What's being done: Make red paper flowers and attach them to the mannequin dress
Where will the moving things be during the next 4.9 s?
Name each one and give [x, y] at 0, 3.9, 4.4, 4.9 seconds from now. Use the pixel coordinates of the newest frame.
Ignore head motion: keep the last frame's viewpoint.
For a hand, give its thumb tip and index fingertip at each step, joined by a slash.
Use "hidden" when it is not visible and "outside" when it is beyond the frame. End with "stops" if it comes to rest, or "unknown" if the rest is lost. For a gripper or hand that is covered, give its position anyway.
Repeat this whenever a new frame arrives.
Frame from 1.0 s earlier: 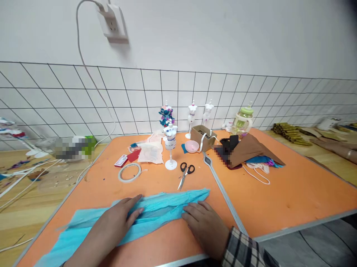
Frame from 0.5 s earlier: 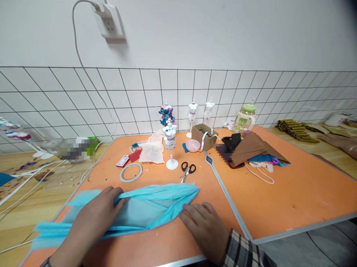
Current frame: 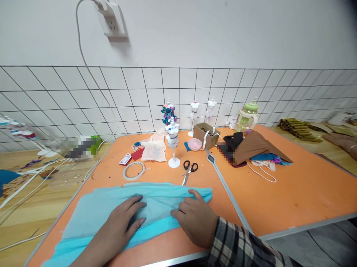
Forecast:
light blue sheer fabric: [129, 217] [140, 223] [145, 231] [148, 214]
right hand: [180, 221]/[173, 215] [212, 225]/[202, 204] [237, 250]/[210, 233] [211, 198]/[209, 198]

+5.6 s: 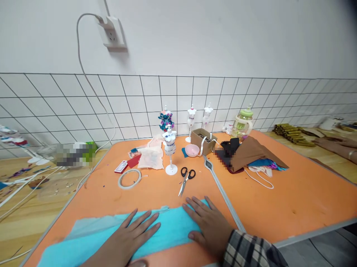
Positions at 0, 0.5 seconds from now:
light blue sheer fabric: [134, 234] [149, 226]
left hand: [146, 262]/[160, 225] [136, 175]/[142, 161]

